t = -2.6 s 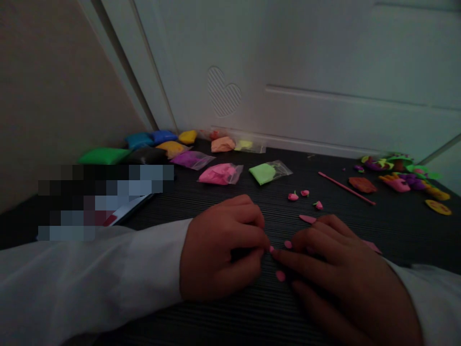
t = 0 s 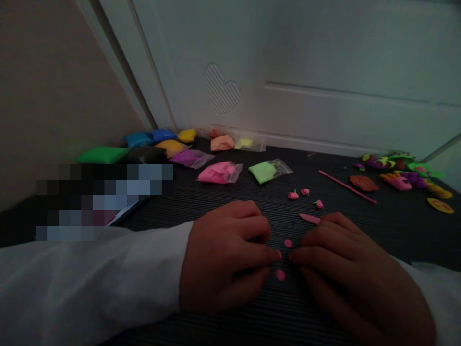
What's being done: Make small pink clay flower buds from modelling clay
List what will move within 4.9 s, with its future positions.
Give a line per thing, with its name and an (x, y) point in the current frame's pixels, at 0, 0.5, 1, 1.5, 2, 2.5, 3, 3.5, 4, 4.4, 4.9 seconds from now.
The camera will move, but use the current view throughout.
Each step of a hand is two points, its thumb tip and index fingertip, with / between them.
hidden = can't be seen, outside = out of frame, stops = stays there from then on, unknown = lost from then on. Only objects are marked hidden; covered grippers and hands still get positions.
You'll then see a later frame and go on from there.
left hand: (267, 269)/(276, 266) (268, 273)/(274, 269) (266, 276)/(283, 254) (267, 278)/(279, 264) (266, 284)/(277, 266) (268, 286)/(278, 265) (271, 277)/(277, 259) (264, 270)/(275, 262) (265, 270)/(275, 268) (266, 276)/(275, 271) (269, 283)/(275, 275)
right hand: (305, 266)/(285, 263) (305, 264)/(280, 251) (316, 256)/(288, 242) (326, 244)/(298, 231) (326, 246)/(297, 230) (325, 245)/(298, 233) (315, 269)/(284, 256) (309, 275)/(277, 261) (309, 273)/(281, 265) (309, 268)/(286, 266) (303, 259)/(277, 253)

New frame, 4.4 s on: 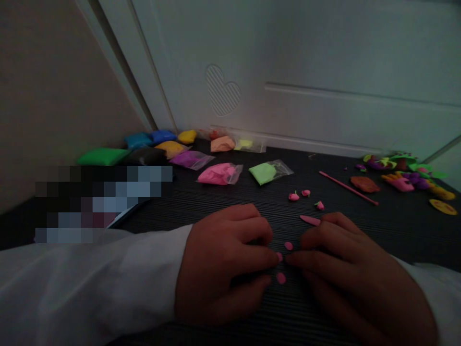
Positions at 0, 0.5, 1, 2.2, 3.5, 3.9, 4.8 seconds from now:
left hand: (266, 279)/(276, 273) (269, 286)/(275, 277) (262, 265)/(270, 268) (264, 272)/(274, 269) (264, 275)/(272, 272) (264, 279)/(281, 268) (268, 285)/(286, 263)
right hand: (310, 271)/(287, 268) (304, 261)/(278, 255) (298, 260)/(278, 256) (316, 265)/(295, 266) (319, 266)/(299, 273) (317, 266)/(298, 272) (318, 262)/(298, 268)

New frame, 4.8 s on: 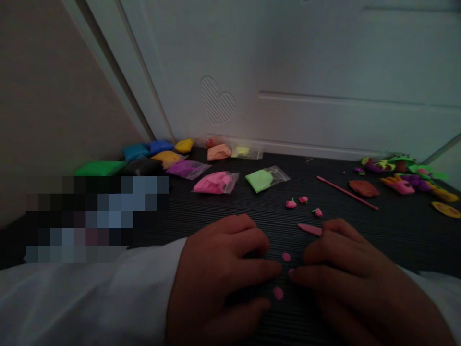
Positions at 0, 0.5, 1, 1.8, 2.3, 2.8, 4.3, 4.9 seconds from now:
left hand: (265, 303)/(283, 277) (265, 300)/(286, 274) (263, 302)/(281, 279) (263, 309)/(289, 269) (267, 307)/(294, 260) (274, 313)/(297, 262) (279, 322)/(295, 263) (279, 321)/(297, 265)
right hand: (316, 277)/(295, 284) (318, 280)/(298, 286) (317, 279)/(296, 287) (310, 267)/(287, 267) (318, 265)/(298, 268) (326, 268)/(303, 270) (323, 267)/(300, 267) (323, 267)/(298, 266)

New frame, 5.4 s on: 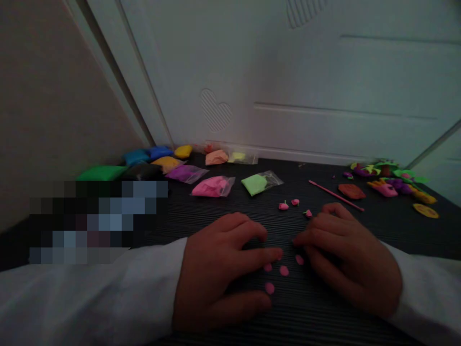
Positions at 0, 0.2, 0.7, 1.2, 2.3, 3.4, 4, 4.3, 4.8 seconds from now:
pink plastic clay knife: (298, 232) (299, 235) (303, 241) (303, 244) (313, 238) (296, 293) (294, 293) (293, 286) (293, 285)
left hand: (266, 304)/(284, 257) (269, 307)/(286, 260) (270, 313)/(285, 256) (269, 313)/(285, 262) (253, 270)/(277, 263) (242, 292)/(275, 297) (244, 291)/(276, 296) (249, 294)/(275, 293) (270, 310)/(271, 291)
right hand: (311, 248)/(296, 249) (312, 250)/(298, 253) (313, 234)/(297, 228) (315, 238)/(295, 228) (328, 244)/(312, 241) (326, 305)/(299, 292) (324, 303)/(296, 291) (321, 298)/(298, 288) (323, 297)/(295, 285)

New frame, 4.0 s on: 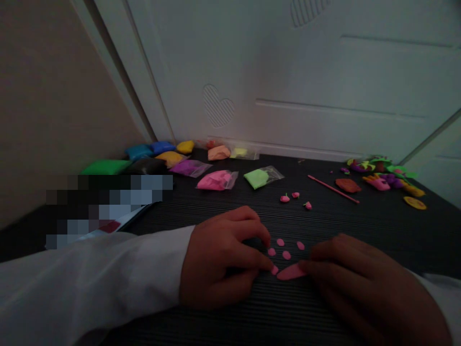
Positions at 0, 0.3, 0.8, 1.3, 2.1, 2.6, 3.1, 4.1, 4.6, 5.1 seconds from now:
pink plastic clay knife: (296, 271) (294, 266) (294, 265) (295, 266) (309, 221) stops
small pink clay disc: (274, 270) (274, 268) (274, 269) (274, 268) (297, 257) (299, 254) (309, 269) (298, 254) (289, 254) (288, 253)
left hand: (251, 271)/(279, 274) (255, 273)/(279, 272) (275, 285)/(275, 271) (272, 270)/(276, 272) (299, 259)/(298, 261) (300, 258)/(296, 259) (304, 275)/(309, 274) (272, 257)/(279, 260) (275, 266)/(276, 268) (272, 269)/(275, 267)
right hand: (322, 278)/(297, 270) (320, 275)/(299, 268) (321, 274)/(296, 265) (322, 274)/(297, 265) (325, 226)/(309, 221) (323, 226)/(309, 221) (329, 268)/(320, 267) (314, 255)/(306, 256) (302, 244)/(294, 254) (305, 249)/(294, 255)

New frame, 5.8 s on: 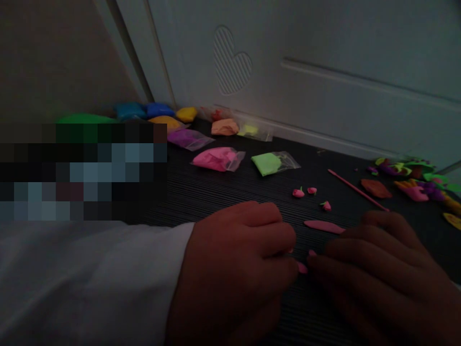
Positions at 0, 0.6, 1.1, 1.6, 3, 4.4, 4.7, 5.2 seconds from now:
small pink clay disc: (312, 253) (312, 253) (312, 253) (312, 253) (313, 257) (309, 249) (309, 249) (314, 269)
left hand: (279, 284)/(283, 284) (276, 283)/(284, 283) (276, 282)/(290, 278) (278, 289)/(288, 282) (284, 278)/(292, 281) (285, 280)/(299, 279) (283, 283)/(296, 279) (281, 288)/(305, 283)
right hand: (327, 269)/(312, 269) (332, 271)/(312, 277) (325, 273)/(307, 279) (325, 258)/(306, 245) (327, 254)/(316, 263) (319, 251)/(311, 252) (319, 249)/(313, 255) (326, 264)/(320, 273)

